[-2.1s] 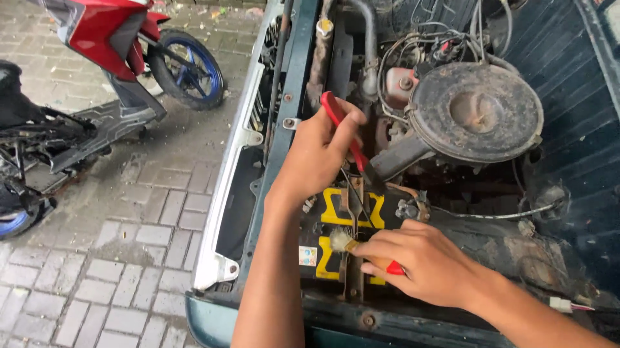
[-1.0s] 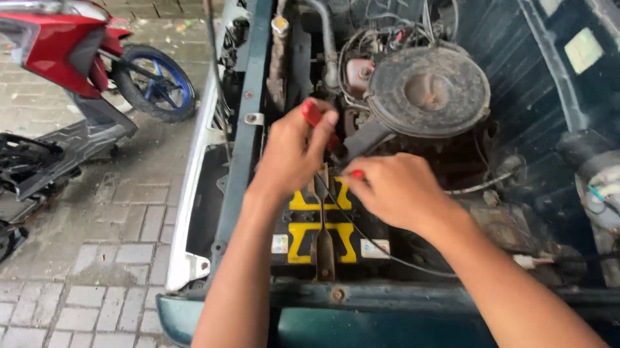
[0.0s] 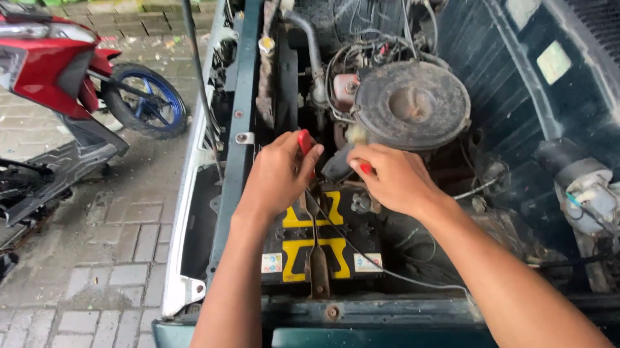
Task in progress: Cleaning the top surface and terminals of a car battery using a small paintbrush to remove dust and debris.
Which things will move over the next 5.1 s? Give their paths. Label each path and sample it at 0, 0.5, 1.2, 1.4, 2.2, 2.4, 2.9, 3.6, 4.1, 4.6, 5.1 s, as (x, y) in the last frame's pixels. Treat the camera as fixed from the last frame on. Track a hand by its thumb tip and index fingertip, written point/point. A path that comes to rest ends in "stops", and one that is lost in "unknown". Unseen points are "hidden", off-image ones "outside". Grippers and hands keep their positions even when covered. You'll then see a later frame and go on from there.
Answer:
red-handled brush with black bristles: (308, 155) (311, 155) (309, 155) (309, 157) (344, 178) (329, 166) (315, 157) stops
red-handled brush with pale bristles: (361, 152) (350, 182) (354, 161) (348, 201) (370, 166) (371, 163) (369, 168) (347, 203) (348, 213) (372, 182) (368, 206)
left hand: (318, 151)/(311, 152) (322, 152)/(314, 154) (303, 138)/(305, 142) (306, 137)/(307, 143) (346, 175)/(342, 173) (332, 162)/(327, 166) (325, 158)/(316, 161) (327, 161)/(319, 164) (326, 161)/(318, 159) stops
right hand: (356, 158)/(350, 169) (341, 184)/(346, 198) (350, 174)/(347, 174) (340, 186)/(345, 204) (364, 155)/(373, 174) (364, 152)/(370, 172) (358, 161)/(365, 178) (334, 204)/(354, 220) (338, 206)/(350, 221) (357, 178)/(372, 198) (353, 189)/(362, 216)

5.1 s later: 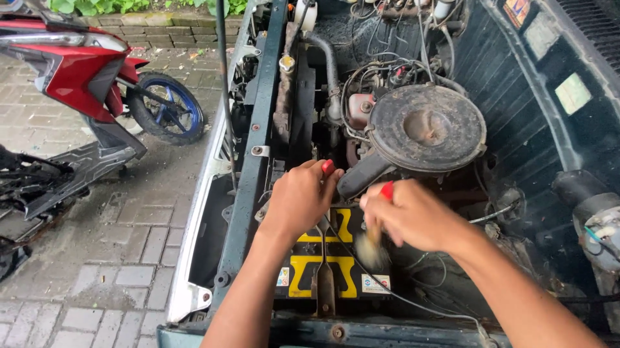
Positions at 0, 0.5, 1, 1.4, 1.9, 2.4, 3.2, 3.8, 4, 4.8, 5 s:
red-handled brush with black bristles: (328, 171) (330, 172) (331, 170) (330, 170) (331, 172) (336, 178) (356, 194) (353, 197) (346, 187) (354, 196) (355, 199)
red-handled brush with pale bristles: (378, 225) (383, 224) (380, 203) (370, 206) (375, 216) (384, 194) (387, 192) stops
left hand: (336, 174)/(330, 171) (337, 177)/(331, 173) (338, 176)/(331, 169) (337, 176)/(331, 171) (339, 177)/(333, 173) (340, 173)/(340, 170) (362, 187)/(358, 194) (358, 189)/(354, 192) (355, 183)/(345, 189) (362, 194)/(359, 197) (364, 203)/(362, 203)
right hand: (364, 207)/(371, 235) (371, 205)/(380, 228) (375, 193)/(383, 217) (360, 203)/(360, 213) (363, 219)/(366, 234) (381, 186)/(375, 205) (376, 177)/(396, 198) (380, 174)/(394, 196) (379, 175)/(391, 195) (380, 181)/(388, 198) (380, 182)/(388, 198)

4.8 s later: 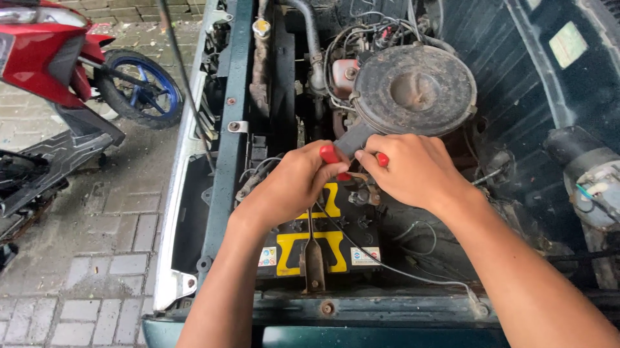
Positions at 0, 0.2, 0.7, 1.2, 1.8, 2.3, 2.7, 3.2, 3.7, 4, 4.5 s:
red-handled brush with black bristles: (339, 168) (342, 172) (345, 175) (346, 175) (347, 174) (343, 175) (344, 174) (346, 171) (299, 131) (308, 137) (313, 142)
red-handled brush with pale bristles: (379, 161) (379, 162) (377, 165) (376, 167) (375, 167) (376, 168) (376, 169) (376, 171) (349, 192) (358, 210) (360, 202)
left hand: (348, 166)/(345, 169) (350, 176)/(349, 175) (351, 178)/(349, 177) (353, 176)/(354, 173) (352, 174)/(349, 174) (350, 175)/(344, 181) (350, 173)/(344, 179) (355, 173)/(353, 171) (314, 133)/(311, 136) (317, 140)/(312, 142) (320, 143)/(316, 146)
right hand: (367, 151)/(376, 168) (367, 152)/(377, 169) (365, 155)/(374, 170) (364, 157)/(373, 170) (364, 158)/(369, 168) (363, 161)/(371, 170) (363, 161)/(370, 170) (368, 165)/(370, 173) (333, 195)/(333, 206) (355, 201)/(367, 220) (364, 207)/(367, 212)

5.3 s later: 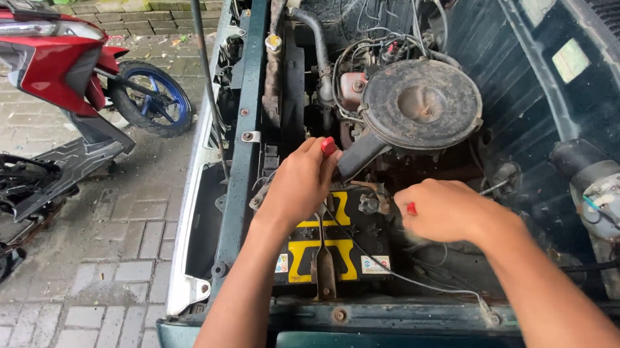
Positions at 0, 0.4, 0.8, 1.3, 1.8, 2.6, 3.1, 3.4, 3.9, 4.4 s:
red-handled brush with black bristles: (329, 153) (330, 152) (330, 152) (332, 153) (333, 154) (333, 161) (335, 163) (329, 168) (341, 208) (377, 246)
red-handled brush with pale bristles: (411, 217) (371, 224) (399, 218) (374, 224) (362, 230) (356, 238) (351, 243) (394, 254) (407, 208) (403, 208)
left hand: (336, 155)/(332, 156) (336, 156)/(331, 153) (336, 155)/(330, 161) (337, 157)/(332, 152) (338, 156)/(334, 152) (335, 153)/(333, 152) (336, 153)/(334, 157) (333, 155)/(335, 159) (346, 202)/(351, 197) (385, 245)/(389, 246)
right hand: (414, 218)/(420, 229) (372, 229)/(372, 237) (395, 208)/(407, 226) (377, 224)/(377, 233) (363, 226)/(361, 239) (356, 231)/(352, 249) (349, 237)/(352, 256) (382, 250)/(390, 262) (408, 206)/(409, 221) (403, 204)/(408, 220)

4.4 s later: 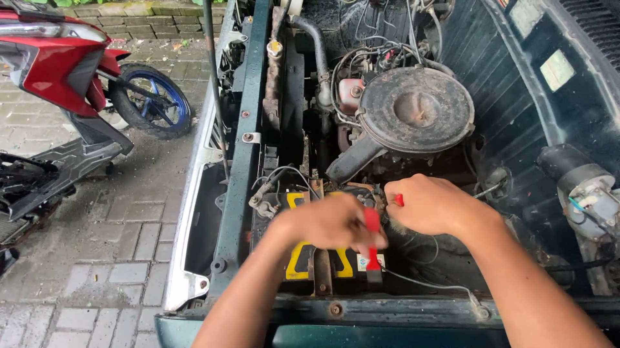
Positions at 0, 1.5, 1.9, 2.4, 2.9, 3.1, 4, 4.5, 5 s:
red-handled brush with black bristles: (372, 245) (355, 253) (305, 172) (302, 170) (297, 173) (287, 168) (290, 161) (296, 164) (291, 159)
red-handled brush with pale bristles: (397, 209) (382, 204) (349, 225) (349, 225) (350, 256) (321, 233) (296, 261) (287, 273) (287, 244)
left hand: (380, 243)/(383, 245) (359, 247)/(358, 252) (302, 141)/(308, 158) (306, 138)/(310, 161) (306, 139)/(303, 163) (297, 134)/(295, 160) (298, 133)/(296, 156) (304, 134)/(307, 156) (299, 134)/(302, 152)
right hand: (398, 205)/(402, 221) (378, 203)/(378, 213) (348, 219)/(337, 225) (348, 221)/(340, 228) (341, 249)/(341, 262) (323, 236)/(316, 243) (297, 275)/(299, 278) (287, 279)/(278, 280) (286, 255)/(279, 250)

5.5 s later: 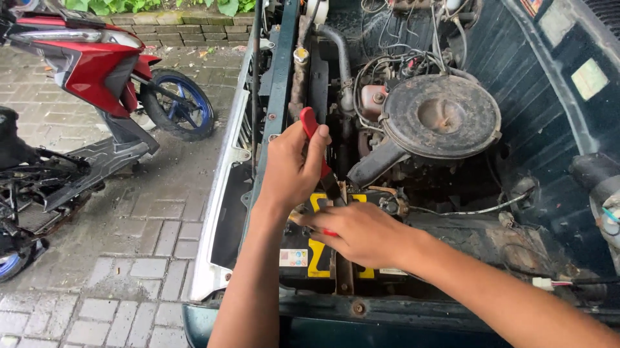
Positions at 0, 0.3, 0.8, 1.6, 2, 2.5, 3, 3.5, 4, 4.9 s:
red-handled brush with black bristles: (321, 158) (322, 154) (314, 141) (315, 134) (317, 135) (311, 132) (311, 130) (311, 132) (313, 135) (300, 201)
red-handled brush with pale bristles: (310, 224) (303, 220) (312, 225) (294, 243) (292, 261) (332, 189) (327, 181) (321, 186) (320, 204) (389, 163)
left hand: (322, 128)/(329, 143) (325, 129)/(328, 142) (315, 123)/(318, 133) (317, 123)/(317, 125) (318, 124)/(321, 127) (310, 118)/(313, 120) (307, 116)/(311, 118) (308, 118)/(311, 122) (309, 118)/(313, 123) (301, 198)/(298, 193)
right hand: (308, 232)/(309, 236) (294, 222)/(307, 238) (315, 233)/(322, 248) (295, 256)/(284, 249) (288, 269)/(305, 277) (333, 183)/(325, 200) (331, 184)/(324, 181) (318, 190)/(311, 196) (322, 212)/(317, 220) (390, 153)/(390, 176)

